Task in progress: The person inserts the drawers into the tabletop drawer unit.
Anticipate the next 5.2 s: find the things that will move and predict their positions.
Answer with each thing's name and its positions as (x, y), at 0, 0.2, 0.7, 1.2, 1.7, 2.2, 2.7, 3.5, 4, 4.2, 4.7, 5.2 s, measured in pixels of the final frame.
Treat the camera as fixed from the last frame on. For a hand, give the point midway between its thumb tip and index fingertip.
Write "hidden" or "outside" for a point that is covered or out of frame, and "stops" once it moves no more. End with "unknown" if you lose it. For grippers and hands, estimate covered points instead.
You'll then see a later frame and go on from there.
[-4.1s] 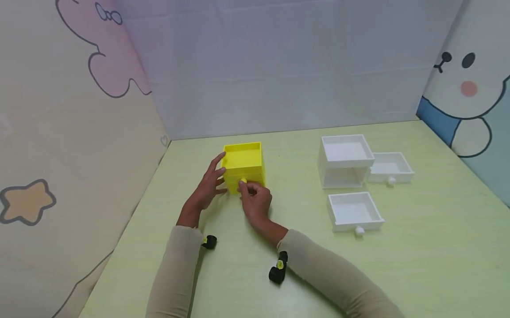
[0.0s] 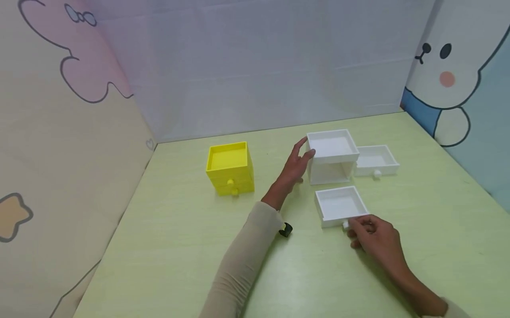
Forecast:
white drawer with knob: (342, 206) (341, 206) (341, 206) (342, 206) (341, 205) (342, 205) (344, 204) (336, 193) (336, 191) stops
right hand: (349, 221) (348, 221) (348, 220) (342, 225) (343, 223) (343, 223) (343, 221) (335, 209) (335, 207) stops

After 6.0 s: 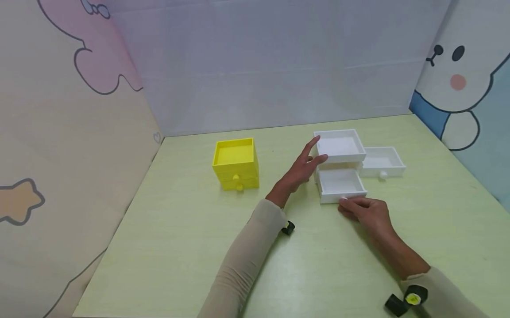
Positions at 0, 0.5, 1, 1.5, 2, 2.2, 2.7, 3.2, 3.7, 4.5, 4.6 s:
white drawer with knob: (342, 185) (342, 184) (341, 183) (341, 182) (341, 181) (341, 181) (340, 180) (339, 179) (338, 178) (337, 175) (337, 174)
right hand: (340, 201) (340, 200) (340, 200) (340, 199) (341, 198) (342, 198) (340, 195) (337, 192) (336, 187) (335, 180) (336, 180)

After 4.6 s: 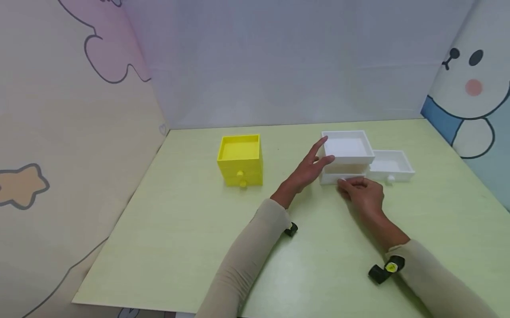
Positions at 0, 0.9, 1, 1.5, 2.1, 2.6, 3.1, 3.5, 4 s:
right hand: (342, 182) (352, 185) (358, 184) (382, 185) (399, 182) (401, 182) (388, 179) stops

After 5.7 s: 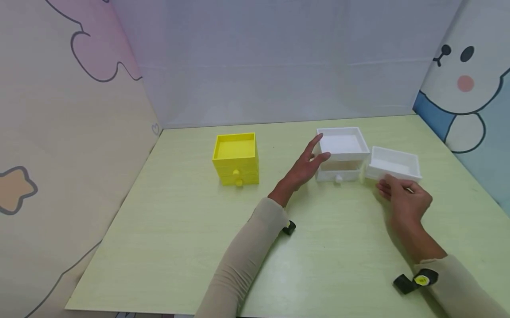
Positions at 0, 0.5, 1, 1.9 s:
white drawer with knob: (394, 165) (394, 171) (391, 181) (357, 190)
right hand: (386, 177) (387, 184) (385, 196) (355, 208)

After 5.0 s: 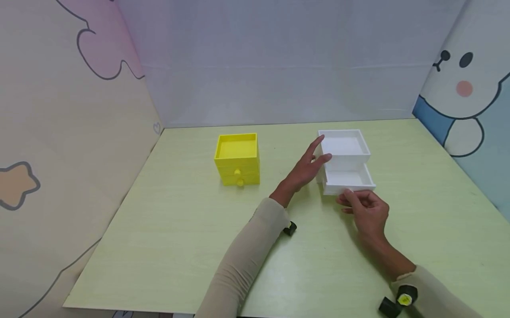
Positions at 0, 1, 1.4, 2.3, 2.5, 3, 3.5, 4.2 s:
white drawer with knob: (347, 178) (347, 175) (347, 175) (346, 171) (346, 170) (345, 167) stops
right hand: (345, 192) (344, 188) (344, 187) (341, 178) (341, 177) (340, 174) (340, 171) (339, 169)

